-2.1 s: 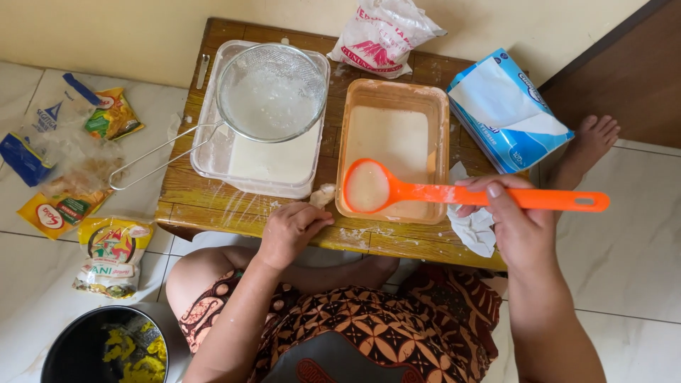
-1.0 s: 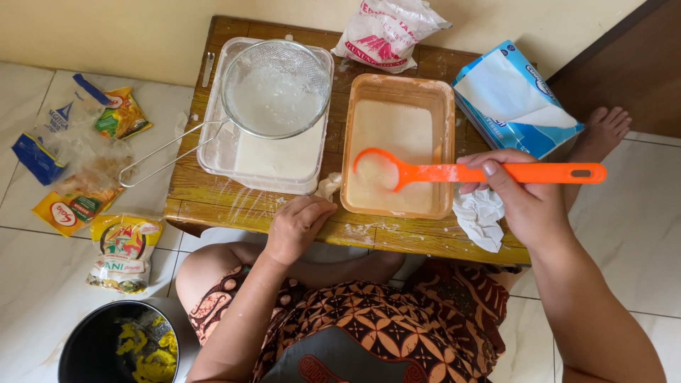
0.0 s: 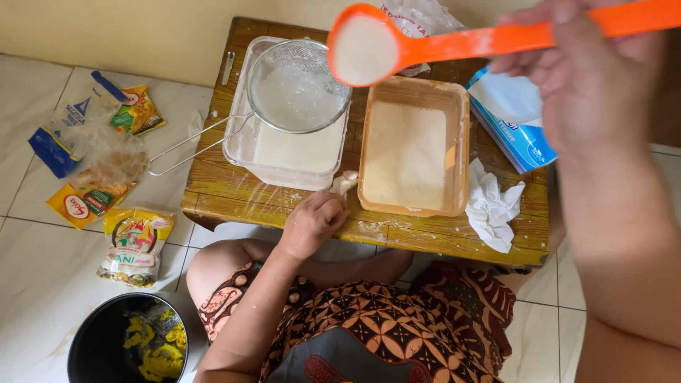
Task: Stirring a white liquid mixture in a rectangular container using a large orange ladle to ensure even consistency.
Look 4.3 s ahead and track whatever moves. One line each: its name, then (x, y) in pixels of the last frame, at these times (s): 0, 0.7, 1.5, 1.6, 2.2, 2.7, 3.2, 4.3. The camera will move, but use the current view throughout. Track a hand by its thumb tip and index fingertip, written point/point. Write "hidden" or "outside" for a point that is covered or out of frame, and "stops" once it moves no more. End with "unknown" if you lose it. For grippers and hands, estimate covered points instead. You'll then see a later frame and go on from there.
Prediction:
orange plastic ladle: (484, 41) (393, 87) (450, 183) (450, 192) (480, 174) (483, 157) (449, 158) (447, 214)
left hand: (346, 207)/(333, 216) (331, 204)/(334, 211) (340, 208)/(342, 209) (340, 207)/(342, 209) (331, 204)/(339, 204) (338, 206)/(339, 204) (332, 209)/(330, 215) (339, 206)/(340, 204)
right hand: (556, 8)/(527, 22) (445, 143)/(431, 131) (474, 197)/(462, 198) (479, 197)/(465, 201) (529, 189)/(512, 185) (513, 205)/(505, 190) (454, 183)/(448, 181) (449, 252)/(445, 238)

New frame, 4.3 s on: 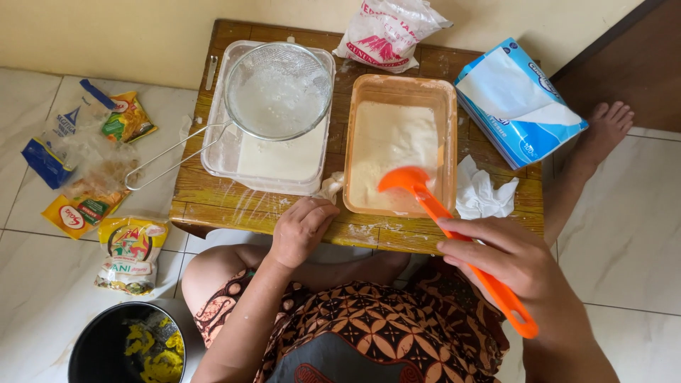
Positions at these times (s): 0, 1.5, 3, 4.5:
orange plastic ladle: (442, 218) (424, 197) (448, 203) (486, 181)
right hand: (445, 257)/(440, 244) (442, 215)/(439, 201) (470, 224)/(459, 214) (534, 214)/(522, 201)

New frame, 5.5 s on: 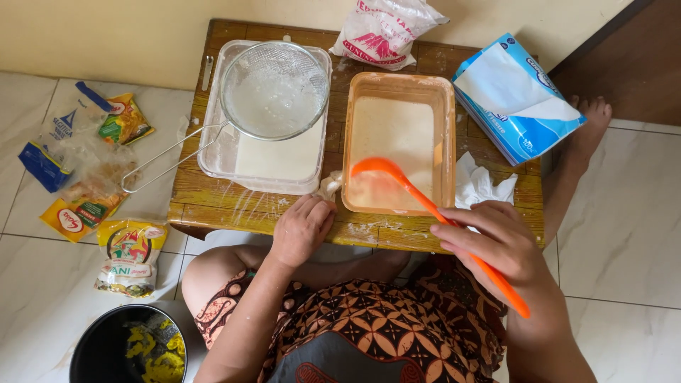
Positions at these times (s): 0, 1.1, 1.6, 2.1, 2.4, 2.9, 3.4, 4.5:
orange plastic ladle: (428, 205) (444, 156) (421, 153) (414, 153) (459, 149) (431, 151) (410, 158) (455, 185)
right hand: (449, 240)/(436, 229) (447, 186)/(436, 177) (428, 177)/(415, 169) (415, 176)/(404, 167) (459, 178)/(446, 166) (433, 178)/(420, 166) (414, 185)/(400, 176) (464, 212)/(459, 202)

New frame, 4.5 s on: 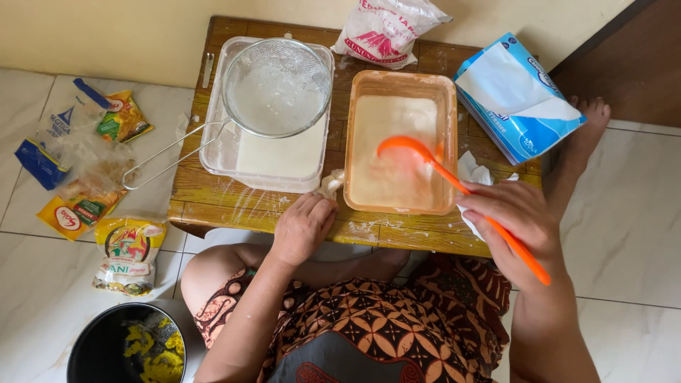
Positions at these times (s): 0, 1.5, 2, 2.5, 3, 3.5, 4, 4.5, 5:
orange plastic ladle: (458, 184) (452, 181) (459, 151) (469, 170) (452, 187) (452, 185) (458, 184) (462, 182) (486, 124)
right hand: (466, 212)/(461, 201) (495, 162)/(478, 168) (464, 172)/(456, 167) (475, 190)/(468, 182) (485, 187)/(469, 187) (510, 162)/(484, 179) (527, 157)/(493, 176) (535, 158)/(499, 176) (582, 106)/(522, 121)

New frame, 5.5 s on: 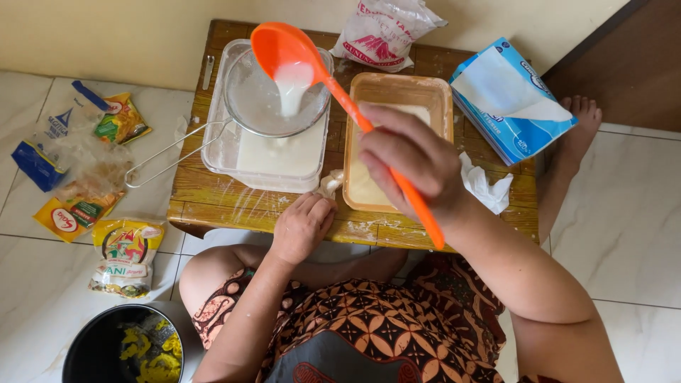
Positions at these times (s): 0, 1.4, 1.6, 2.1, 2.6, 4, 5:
orange plastic ladle: (351, 110) (436, 197) (437, 180) (414, 147) (397, 180) (429, 164) (454, 176)
left hand: (332, 206)/(329, 210) (335, 210)/(336, 208) (334, 214)/(339, 208) (335, 216)/(340, 213) (337, 209)/(341, 207) (340, 216)/(341, 216) (337, 222)/(340, 219)
right hand: (364, 144)/(364, 138) (453, 207)/(446, 210) (438, 202)/(433, 193) (414, 170)/(404, 159) (397, 203)/(383, 190) (427, 167)/(422, 160) (462, 182)/(454, 176)

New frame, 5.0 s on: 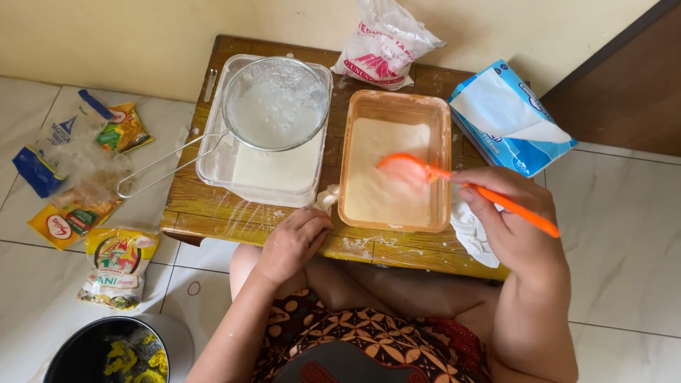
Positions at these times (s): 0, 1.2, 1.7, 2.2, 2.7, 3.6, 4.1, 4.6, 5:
orange plastic ladle: (458, 179) (448, 162) (435, 195) (458, 200) (448, 168) (442, 186) (460, 193) (461, 197) (458, 178)
orange rectangular plastic container: (396, 161) (396, 161) (396, 161) (396, 161) (396, 161) (395, 160) (416, 167) stops
left hand: (328, 227)/(330, 224) (325, 229)/(327, 230) (326, 228)/(326, 229) (325, 229)/(326, 225) (338, 237)/(323, 193) (360, 227)/(341, 182) (376, 235)/(358, 190) (318, 242)/(291, 231) (320, 247)/(317, 243)
right hand: (466, 187)/(457, 179) (456, 176)/(448, 163) (451, 210)/(435, 193) (474, 213)/(460, 207) (456, 182)/(447, 166) (471, 185)/(451, 179) (490, 188)/(470, 183) (507, 205)/(486, 199) (473, 208)/(458, 199)

